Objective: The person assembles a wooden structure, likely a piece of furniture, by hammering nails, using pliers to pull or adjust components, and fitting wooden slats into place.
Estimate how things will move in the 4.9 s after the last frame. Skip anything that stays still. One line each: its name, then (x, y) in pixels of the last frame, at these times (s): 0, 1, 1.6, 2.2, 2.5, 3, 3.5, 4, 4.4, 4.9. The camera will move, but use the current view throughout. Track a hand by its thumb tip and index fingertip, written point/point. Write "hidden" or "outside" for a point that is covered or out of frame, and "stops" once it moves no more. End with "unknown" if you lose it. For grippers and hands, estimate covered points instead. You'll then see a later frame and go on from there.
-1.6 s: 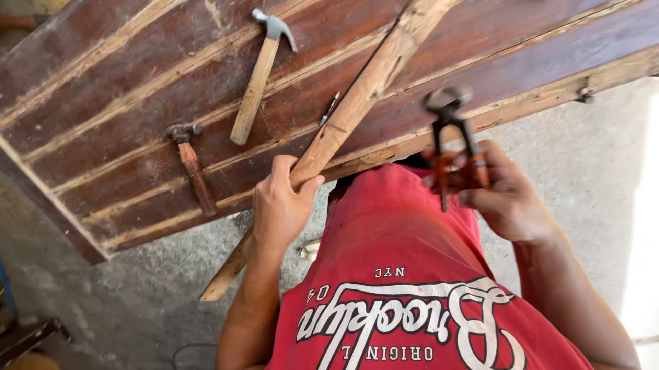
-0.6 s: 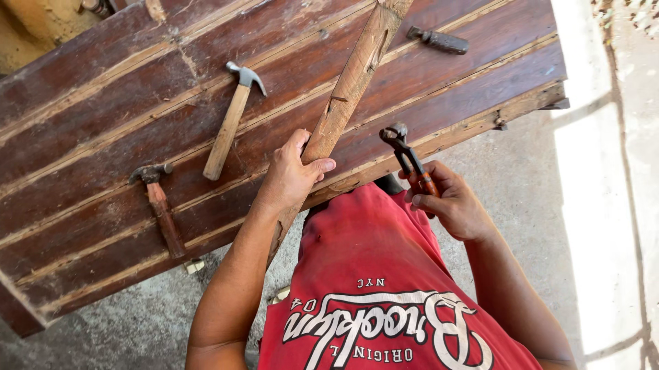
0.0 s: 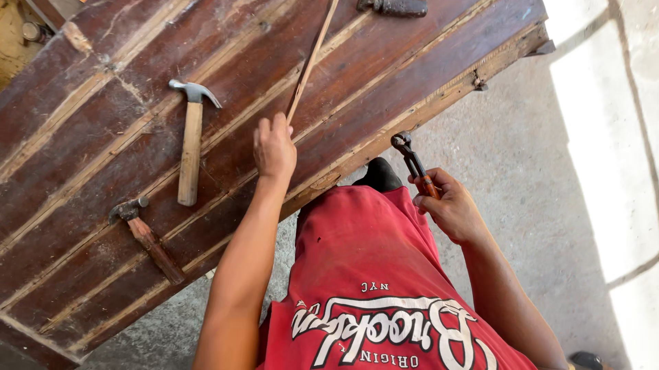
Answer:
long wooden slat: (293, 103) (285, 142) (273, 156) (229, 175) (236, 198) (225, 207) (238, 199) (262, 179) (262, 195) (247, 221)
orange-handled pincers: (414, 166) (335, 163) (273, 196) (341, 127) (321, 76) (318, 63) (405, 94) (324, 166) (334, 171) (314, 209)
left hand: (291, 128)/(284, 117) (261, 200)/(259, 188) (248, 200)/(252, 199) (225, 214)/(226, 208) (232, 234)/(235, 234) (223, 241)/(227, 240) (233, 231)/(235, 227) (239, 232)/(237, 217) (241, 239)/(236, 217) (233, 233)/(247, 210)
right hand: (418, 198)/(416, 185) (367, 196)/(348, 173) (293, 230)/(278, 196) (351, 145)/(351, 116) (320, 104)/(334, 84) (315, 95)/(333, 71) (398, 119)/(397, 102) (360, 203)/(318, 161) (367, 207)/(328, 164) (332, 244)/(335, 230)

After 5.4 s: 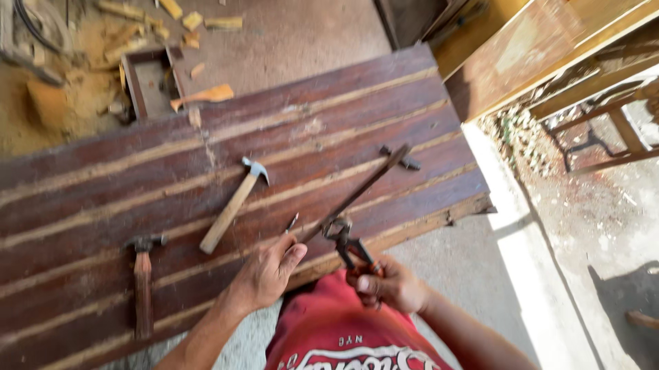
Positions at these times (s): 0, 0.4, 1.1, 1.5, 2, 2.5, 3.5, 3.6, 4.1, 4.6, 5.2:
long wooden slat: (288, 254) (273, 270) (277, 266) (192, 256) (233, 281) (231, 280) (216, 302) (175, 296) (168, 239) (46, 278) (53, 311)
orange-handled pincers: (352, 252) (361, 275) (355, 274) (401, 295) (375, 242) (374, 242) (403, 251) (420, 264) (410, 215) (374, 197) (346, 180)
left hand: (302, 245)/(294, 248) (303, 276)/(281, 259) (302, 275)/(283, 260) (250, 255)/(240, 238) (268, 267)/(258, 257) (263, 277)/(252, 276) (254, 304)/(245, 285) (209, 290)/(205, 269) (166, 221)/(195, 221) (44, 218)/(69, 234) outside/(39, 262)
right hand: (359, 280)/(357, 277) (369, 296)/(375, 297) (362, 304)/(357, 301) (402, 284)/(406, 284) (381, 268)/(363, 244) (380, 269)/(367, 258) (421, 285)/(430, 284) (451, 285)/(441, 272) (406, 225)/(407, 221) (383, 217)/(376, 191) (357, 199)/(356, 172)

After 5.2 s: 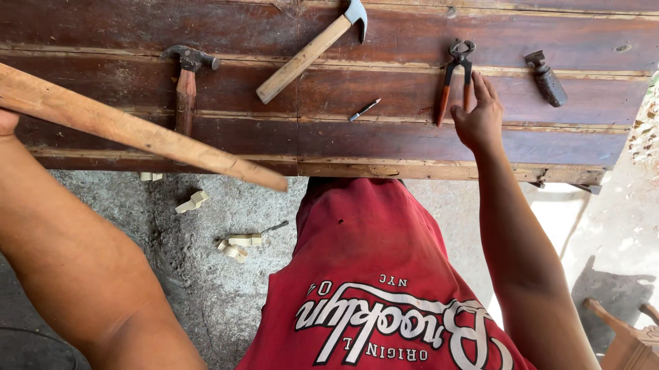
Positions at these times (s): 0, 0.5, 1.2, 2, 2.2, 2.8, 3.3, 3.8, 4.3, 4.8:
long wooden slat: (82, 113) (215, 64) (243, 208) (213, 210) (211, 215) (217, 203) (221, 197) (216, 205) (211, 217) (205, 223)
orange-handled pincers: (457, 78) (453, 82) (454, 97) (337, 181) (333, 178) (361, 170) (362, 228) (300, 187) (291, 184) (296, 179)
left hand: outside/(57, 36) (206, 86)/(211, 104) (255, 208)/(244, 204) (242, 179)/(210, 156) (242, 180)/(208, 154) (243, 171)/(207, 152) (244, 171)/(207, 153) (236, 178)/(203, 155) (228, 179)/(208, 155) (225, 181)/(206, 155)
right hand: (454, 109)/(475, 73) (385, 138)/(384, 121) (452, 121)/(455, 112) (354, 191)/(364, 190) (350, 185)/(360, 186) (387, 191)/(374, 168) (375, 244)/(366, 215) (320, 200)/(309, 178) (302, 189)/(310, 177) (314, 188)/(304, 169)

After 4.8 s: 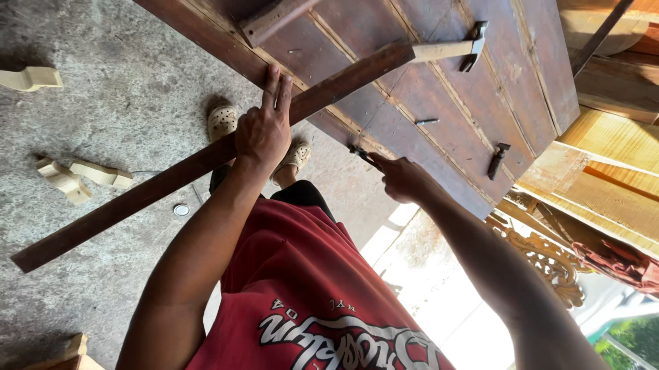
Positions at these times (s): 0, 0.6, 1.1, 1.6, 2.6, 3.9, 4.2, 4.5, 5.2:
long wooden slat: (219, 154) (227, 149) (311, 139) (374, 191) (369, 120) (419, 191) (439, 204) (446, 208) (461, 258)
orange-handled pincers: (369, 158) (369, 210) (368, 91) stops
short pencil: (426, 121) (426, 121) (426, 121) (436, 144) (429, 222) (419, 251) (442, 262) (448, 265) (481, 266)
left hand: (275, 117)/(282, 75) (275, 124)/(283, 76) (334, 158)/(303, 117) (383, 201)/(369, 168) (366, 133)/(378, 98) (419, 199)/(437, 173) (442, 220)/(450, 200) (442, 225)/(458, 211) (474, 253)/(461, 255)
right hand: (389, 176)/(373, 151) (373, 228)/(373, 204) (382, 117)/(392, 92) (445, 156)/(447, 148) (434, 218)/(431, 216) (424, 250)/(422, 247) (447, 261)/(447, 259) (453, 264)/(454, 262) (487, 264)/(492, 262)

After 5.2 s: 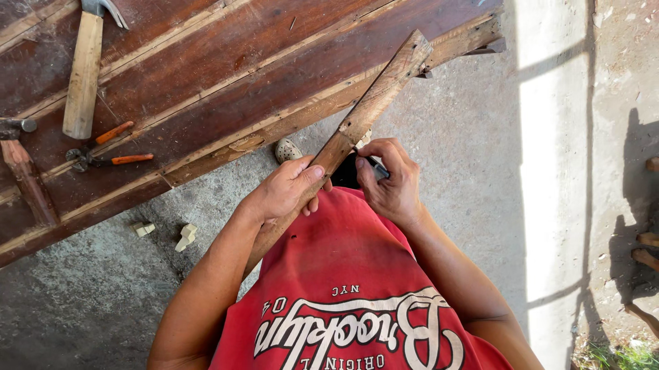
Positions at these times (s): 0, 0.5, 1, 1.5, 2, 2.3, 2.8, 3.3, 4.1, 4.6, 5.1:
long wooden slat: (293, 200) (296, 198) (292, 198) (300, 185) (297, 179) (313, 150) (283, 136) (170, 206) outside (63, 44) hidden
orange-handled pincers: (103, 152) (103, 152) (103, 152) (103, 152) (103, 152) (103, 152) (103, 152) (103, 152) (110, 159) (228, 129) (523, 42)
short pencil: (373, 163) (392, 158) (389, 149) (402, 148) (478, 150) (492, 158) (517, 149) (386, 63) (270, 39) stops
left hand: (321, 169)/(329, 178) (319, 175)/(324, 187) (317, 177)/(320, 191) (320, 169)/(325, 185) (321, 165)/(324, 177) (345, 136)/(342, 106) (339, 113)/(337, 74) (222, 181)/(216, 154) (26, 168)/(3, 145) (88, 68)/(71, 36) (274, 114)/(235, 69)
right hand: (363, 159)/(365, 152) (381, 149)/(383, 146) (384, 148)/(385, 143) (393, 146)/(394, 140) (463, 142)/(466, 139) (486, 154)/(490, 151) (508, 143)/(508, 132) (376, 71)/(382, 71) (150, 165)/(139, 147) (259, 152)/(265, 150) (526, 82)/(538, 84)

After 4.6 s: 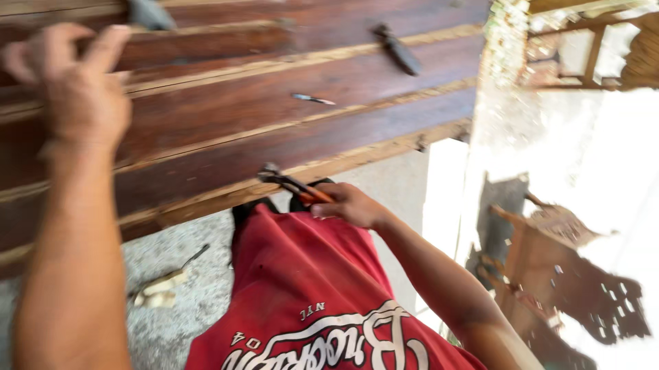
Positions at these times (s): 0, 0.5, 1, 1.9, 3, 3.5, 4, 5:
orange-handled pincers: (293, 186) (497, 147) (492, 131) (488, 124) (483, 190) (484, 181) (404, 211) (319, 201)
left hand: (112, 87)/(112, 52) (298, 162)/(272, 115) (304, 168)/(271, 111) (311, 166)/(277, 110) (426, 143)/(432, 133) (400, 189)/(401, 185) (367, 204)/(371, 194) (162, 218)/(160, 227)
right hand: (313, 208)/(308, 204) (488, 170)/(493, 172) (484, 151)/(488, 154) (491, 130)/(491, 126) (482, 209)/(480, 200) (478, 201)/(475, 195) (413, 224)/(412, 228) (338, 198)/(350, 182)

